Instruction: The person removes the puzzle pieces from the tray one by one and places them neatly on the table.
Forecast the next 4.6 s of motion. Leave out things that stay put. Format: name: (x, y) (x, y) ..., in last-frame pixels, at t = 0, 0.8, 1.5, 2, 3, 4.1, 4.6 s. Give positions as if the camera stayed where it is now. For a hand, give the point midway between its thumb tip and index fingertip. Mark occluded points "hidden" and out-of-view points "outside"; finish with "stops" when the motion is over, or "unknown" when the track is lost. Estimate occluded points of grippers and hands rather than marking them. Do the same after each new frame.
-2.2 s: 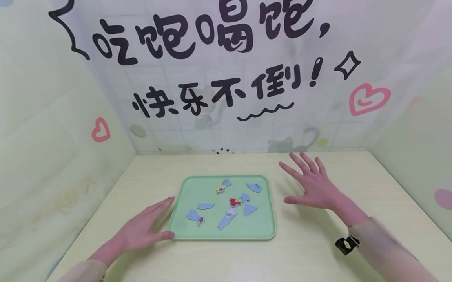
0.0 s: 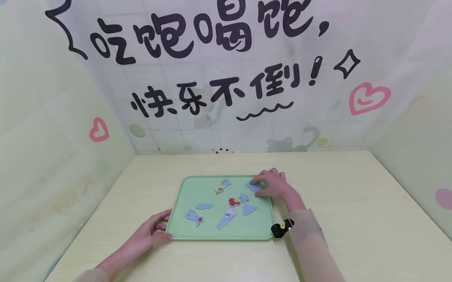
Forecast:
blue curved puzzle piece: (254, 187) (249, 187) (258, 174) (271, 169) (278, 175) stops
right hand: (245, 188) (243, 188) (253, 174) (265, 169) (273, 174) stops

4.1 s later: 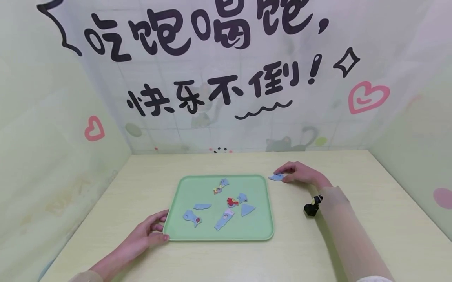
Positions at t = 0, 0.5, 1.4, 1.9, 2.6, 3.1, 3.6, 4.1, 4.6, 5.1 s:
blue triangular puzzle piece: (246, 209) (246, 209) (246, 209) (246, 209) (246, 209) (247, 209) (247, 210) (251, 202) (260, 190) (274, 176)
right hand: (271, 176) (270, 176) (254, 175) (243, 190) (237, 208) (237, 210) (237, 211) (241, 201) (250, 189) (264, 176)

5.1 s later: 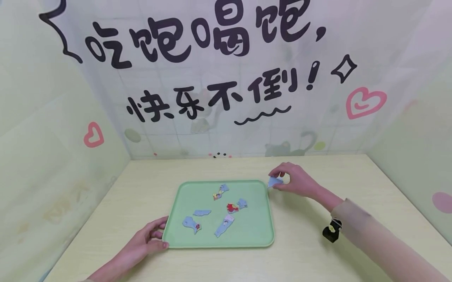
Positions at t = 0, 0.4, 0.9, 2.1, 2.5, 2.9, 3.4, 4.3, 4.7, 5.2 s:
blue triangular puzzle piece: (274, 182) (286, 175) (292, 172) (293, 181) stops
right hand: (264, 181) (275, 173) (283, 171) (284, 180) (283, 180) (283, 180) (283, 180) (283, 181) (283, 181) (279, 176)

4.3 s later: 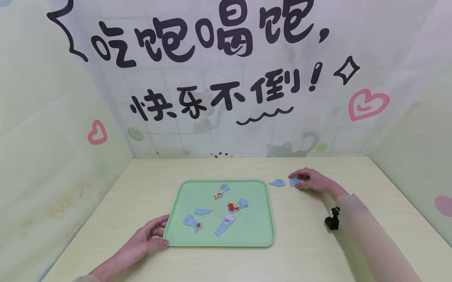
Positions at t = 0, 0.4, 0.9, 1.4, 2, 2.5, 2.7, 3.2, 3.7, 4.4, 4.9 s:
right hand: (284, 182) (284, 182) (280, 177) (262, 173) (245, 180) (237, 191) (236, 194) (234, 202) (232, 206) (231, 207) (235, 204)

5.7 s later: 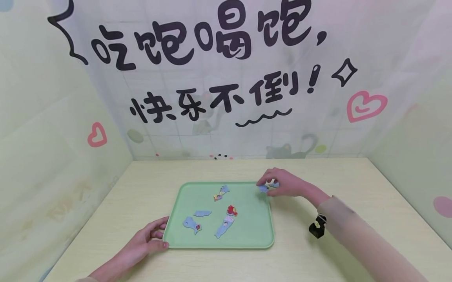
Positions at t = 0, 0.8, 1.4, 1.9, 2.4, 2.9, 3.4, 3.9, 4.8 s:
small blue star-like puzzle piece: (263, 189) (295, 175) (307, 175) (312, 178) (313, 181) stops
right hand: (255, 189) (285, 175) (299, 176) (303, 176) (305, 179) (307, 181) stops

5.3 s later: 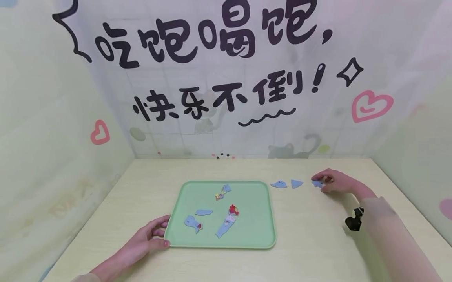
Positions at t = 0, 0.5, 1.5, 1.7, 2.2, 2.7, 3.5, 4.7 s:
long blue and pink puzzle piece: (226, 226) (226, 226) (226, 226) (226, 226) (226, 226) (225, 228) (233, 218) (271, 175)
right hand: (307, 184) (291, 174) (232, 198) (222, 207) (217, 221) (219, 226) (227, 217) (265, 176)

